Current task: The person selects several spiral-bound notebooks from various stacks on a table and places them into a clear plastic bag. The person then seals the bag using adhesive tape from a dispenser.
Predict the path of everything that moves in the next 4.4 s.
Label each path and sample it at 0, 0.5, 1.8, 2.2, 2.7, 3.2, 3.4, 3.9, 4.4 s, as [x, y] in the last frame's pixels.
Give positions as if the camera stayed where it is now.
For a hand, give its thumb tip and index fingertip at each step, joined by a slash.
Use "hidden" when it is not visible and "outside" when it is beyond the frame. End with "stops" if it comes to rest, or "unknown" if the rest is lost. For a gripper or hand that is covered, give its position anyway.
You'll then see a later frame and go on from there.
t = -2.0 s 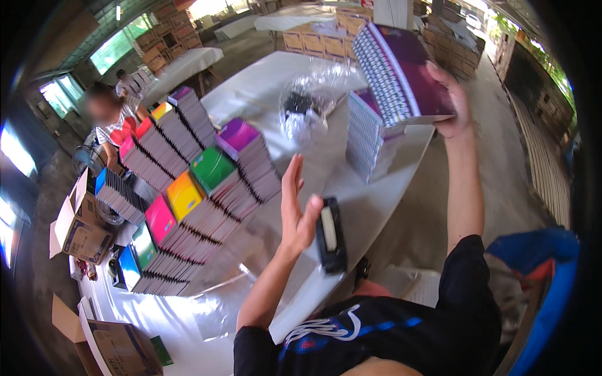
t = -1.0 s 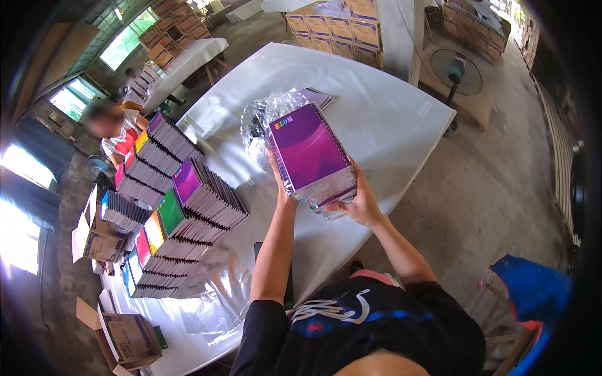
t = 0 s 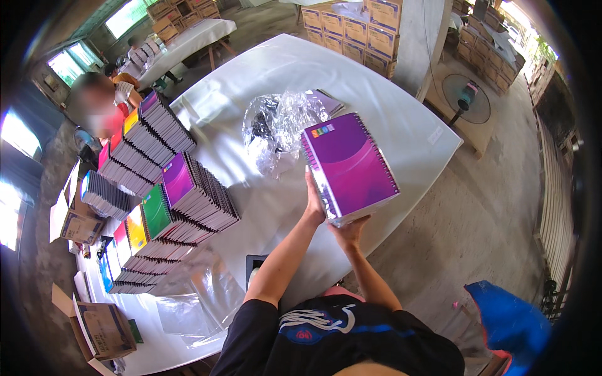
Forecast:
wrapped pack of purple-covered notebooks: [350, 167] [373, 94] [325, 64] stops
stack of wrapped notebook packs: [346, 216] [358, 133] [314, 93] stops
bundle of assorted spiral notebooks: hidden hidden [106, 275] [106, 275] [106, 275] [109, 280] [113, 273] [97, 281] [116, 308]
green spiral notebooks: hidden hidden [113, 261] [113, 261] [113, 261] [113, 261] [113, 261] [113, 261] [126, 251]
left hand: [302, 172]/[323, 167] [326, 117]/[334, 124] [190, 319]/[183, 314] [156, 339]/[153, 334] [140, 334]/[140, 329] [102, 300]/[114, 287] [107, 292]/[110, 282] [97, 292]/[107, 280] [112, 306]/[119, 298]
right hand: [326, 219]/[363, 205] [346, 162]/[373, 143] [381, 114]/[399, 108] [203, 130]/[193, 114] [129, 279]/[114, 266] [122, 285]/[111, 277] [127, 277]/[111, 272] [106, 282]/[93, 272] [141, 258]/[125, 252]

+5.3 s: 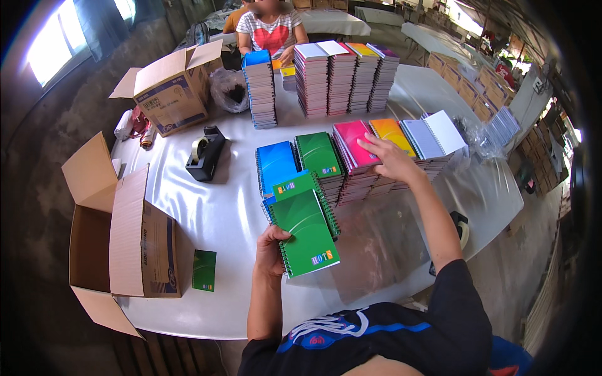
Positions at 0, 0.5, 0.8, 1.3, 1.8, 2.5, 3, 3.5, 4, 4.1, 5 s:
bundle of assorted spiral notebooks: [301, 226] [319, 218] [331, 223] [351, 218] [351, 216] [357, 221] [358, 233] [363, 225] [361, 254] [361, 256] [353, 260]
green spiral notebooks: [306, 228] [323, 220] hidden hidden hidden hidden hidden hidden hidden hidden hidden
pink spiral notebooks: [357, 144] [357, 126] [336, 225] [353, 220] [353, 217] hidden hidden hidden hidden hidden hidden
yellow spiral notebooks: [392, 135] [392, 135] [392, 135] [384, 138] [388, 122] [357, 224] [359, 236] [345, 221] [347, 230] [347, 231] hidden
green spiral notebook: [423, 138] [423, 138] [423, 138] [423, 138] [423, 138] [423, 138] [424, 133] [383, 225] [364, 259] [363, 260] hidden
purple spiral notebook: [440, 127] [440, 127] [440, 127] [440, 127] [440, 127] [440, 127] [440, 127] [440, 127] [445, 137] [438, 152] hidden
left hand: [283, 235]/[301, 209] [301, 220]/[312, 204] [319, 222]/[322, 204] [336, 219]/[345, 206] [332, 215]/[341, 202] [336, 222]/[347, 205] [340, 234]/[349, 215] [348, 240]/[349, 216] [344, 256]/[348, 240] [341, 255]/[347, 240] [336, 273]/[313, 233]
right hand: [373, 170]/[360, 142] [374, 141]/[370, 126] [368, 261]/[348, 215] [399, 155]/[391, 141] [418, 146]/[416, 130] [441, 140]/[458, 120] [448, 150]/[446, 140] [399, 280]/[387, 257] [454, 160]/[454, 151] [447, 169]/[447, 160] [357, 282]/[358, 242]

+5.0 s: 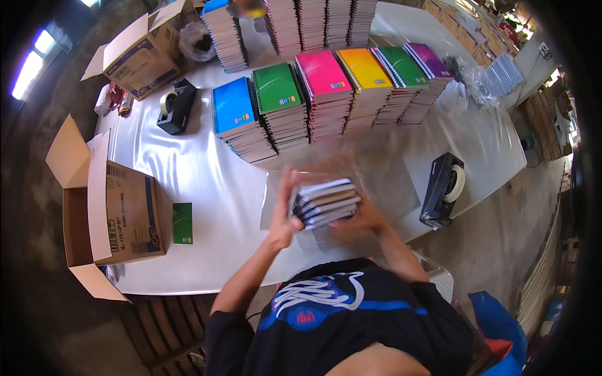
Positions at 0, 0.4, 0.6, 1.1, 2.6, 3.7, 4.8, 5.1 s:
bundle of assorted spiral notebooks: [325, 203] [327, 215] [324, 220] [332, 202] [383, 178] [343, 190] stops
clear plastic bag: [329, 199] [329, 199] [329, 199] [329, 199] [325, 208] [328, 198] [343, 196] [346, 194]
left hand: [307, 218]/[285, 173] [334, 241]/[311, 196] [330, 237]/[311, 200] [331, 232]/[312, 190] [302, 193]/[299, 198] [316, 198]/[301, 184] [349, 206]/[331, 161] [349, 210]/[343, 179]
right hand: [334, 229]/[334, 182] [331, 233]/[331, 190] [327, 232]/[330, 197] [332, 228]/[337, 193] [384, 187]/[379, 171] [343, 198]/[339, 186] [342, 184]/[361, 161] [360, 185]/[379, 169]

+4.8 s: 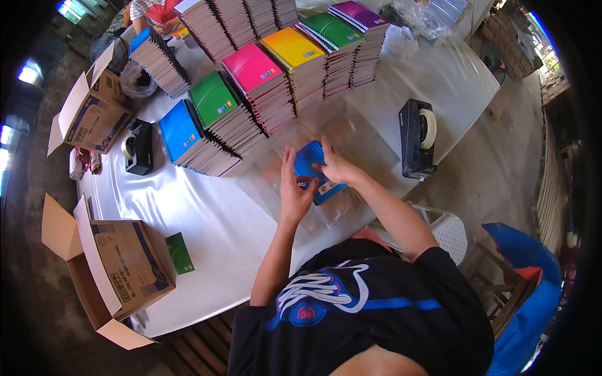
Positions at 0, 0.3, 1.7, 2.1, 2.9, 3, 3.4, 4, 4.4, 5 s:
left hand: [324, 185]/[291, 147] [326, 189]/[310, 160] [329, 185]/[340, 158] [328, 186]/[335, 162] [327, 193]/[309, 164] [329, 194]/[307, 162] [333, 193]/[312, 160] [315, 166]/[311, 160] [315, 180]/[309, 161] [315, 187]/[307, 158]
right hand: [312, 165]/[325, 136] [331, 161]/[346, 138] [334, 194]/[327, 173] [349, 174]/[348, 152] [335, 170]/[327, 169] [333, 171]/[329, 170] [329, 173]/[326, 171] [323, 177]/[282, 154] [405, 145]/[419, 124] [443, 160]/[437, 160]

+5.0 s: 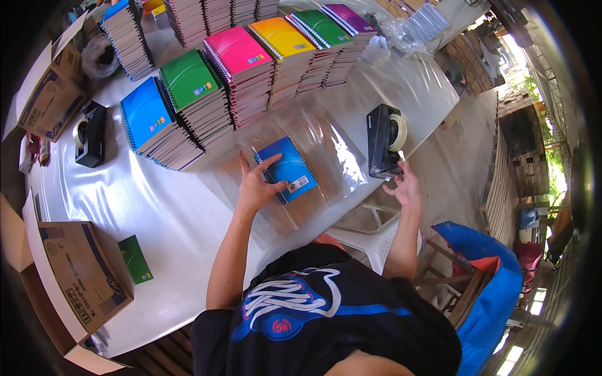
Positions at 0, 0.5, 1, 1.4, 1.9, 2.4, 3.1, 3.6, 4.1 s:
bundle of assorted spiral notebooks: [285, 169] [286, 170] [289, 169] [296, 163] [287, 174] [287, 176] [284, 176] [288, 174] [288, 174]
left hand: [283, 186]/[277, 155] [287, 189]/[276, 154] [286, 187]/[260, 149] [309, 197]/[249, 171] [289, 206]/[255, 187] [276, 215]/[293, 186] [261, 139]/[265, 127] [288, 217]/[288, 178] [275, 221]/[290, 181]
right hand: [408, 163]/[402, 163] [337, 168]/[330, 138] [290, 168]/[299, 129] [296, 185]/[301, 145] [300, 194]/[312, 150] [307, 198]/[298, 177] [306, 191]/[293, 181] [374, 167]/[379, 147] [404, 169]/[400, 167]

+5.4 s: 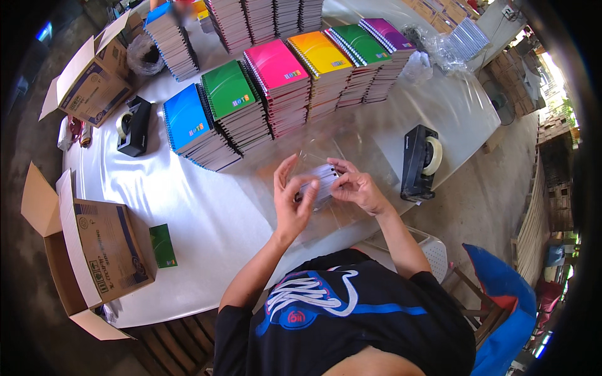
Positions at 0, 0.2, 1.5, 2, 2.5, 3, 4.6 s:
bundle of assorted spiral notebooks: [317, 185] [313, 184] [319, 189] [318, 188] [320, 187] [325, 189] [312, 197]
clear plastic bag: [317, 185] [313, 184] [319, 189] [318, 188] [320, 189] [325, 191] [314, 204]
left hand: [320, 189]/[312, 174] [320, 190]/[295, 159] [312, 210]/[324, 201] [311, 210]/[323, 200] [315, 207]/[318, 198] [321, 216]/[328, 184] [304, 237]/[302, 204]
right hand: [334, 196]/[332, 185] [327, 186]/[326, 170] [433, 176]/[429, 183] [425, 211]/[425, 204] [337, 191]/[327, 207] [323, 205]/[325, 208] [334, 219]/[315, 208]

